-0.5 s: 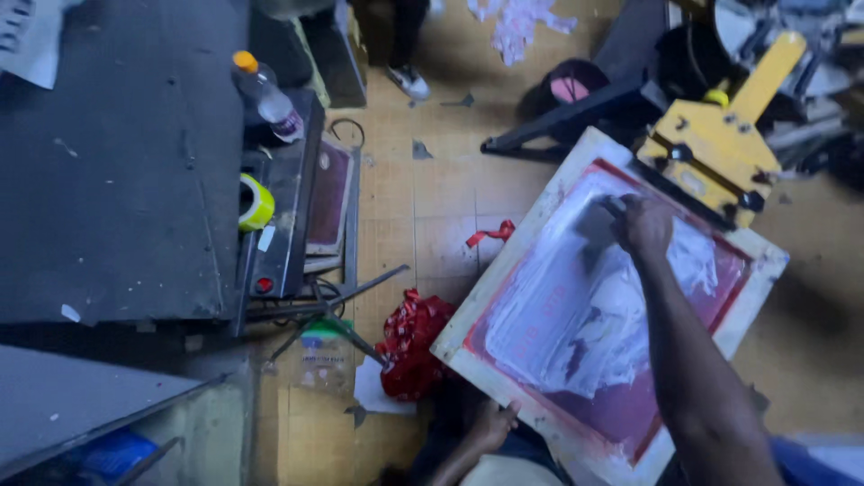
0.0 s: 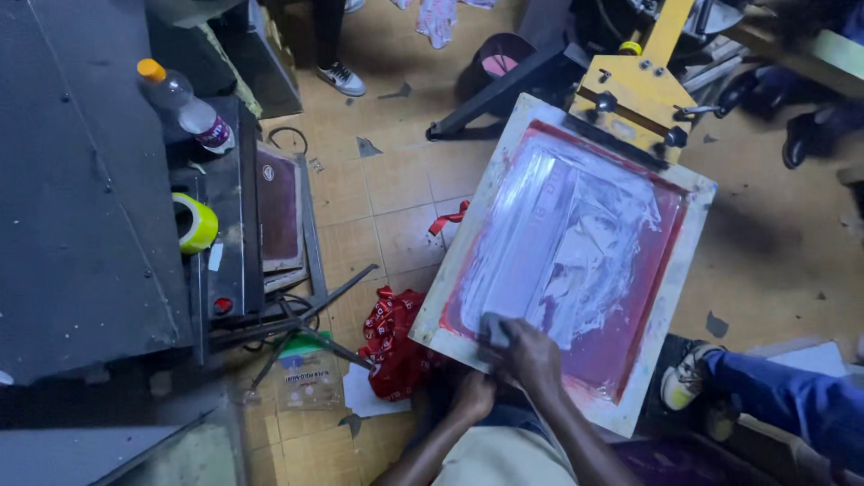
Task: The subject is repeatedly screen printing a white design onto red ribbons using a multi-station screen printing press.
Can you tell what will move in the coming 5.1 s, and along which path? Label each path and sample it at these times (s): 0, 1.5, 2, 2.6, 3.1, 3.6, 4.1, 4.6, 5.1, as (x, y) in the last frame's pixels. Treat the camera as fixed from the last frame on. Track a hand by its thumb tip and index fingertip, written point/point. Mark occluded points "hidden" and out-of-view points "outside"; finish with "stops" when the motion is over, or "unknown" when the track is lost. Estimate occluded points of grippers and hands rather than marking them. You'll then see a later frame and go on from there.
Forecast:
small grey squeegee: (497, 335) (487, 336) (589, 252) (619, 180) (638, 161) stops
left hand: (500, 374)/(496, 370) (498, 382)/(501, 372) (498, 372)/(497, 378) (491, 370)/(490, 369) (428, 340)/(438, 357) (424, 336)/(461, 333) (420, 331)/(430, 335) (421, 329)/(431, 334) (406, 337)/(418, 368)
right hand: (492, 352)/(501, 321) (491, 348)/(492, 326) (609, 259)/(598, 242) (626, 174)/(627, 169) (563, 328)/(558, 316) (502, 372)/(493, 358) (500, 398)/(493, 378) (506, 375)/(507, 367) (541, 357)/(545, 349)

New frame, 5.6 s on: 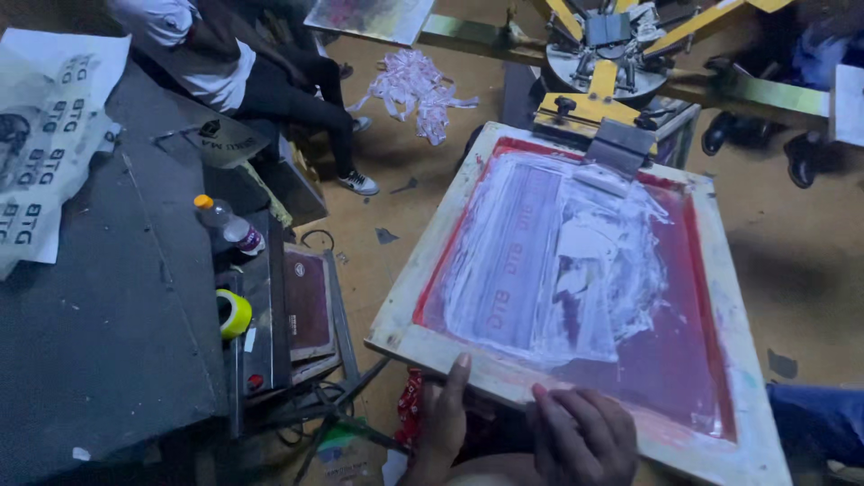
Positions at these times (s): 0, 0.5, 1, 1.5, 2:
wood-framed printing screen: (574, 277) (638, 258) (712, 258) (767, 267) (763, 254)
left hand: (463, 361)/(473, 361) (419, 345)/(384, 313) (550, 393)/(521, 355) (599, 418)/(601, 408) (579, 394)/(586, 398)
right hand: (537, 404)/(537, 395) (659, 384)/(666, 371) (689, 452)/(707, 429) (707, 459)/(732, 433) (564, 450)/(568, 453)

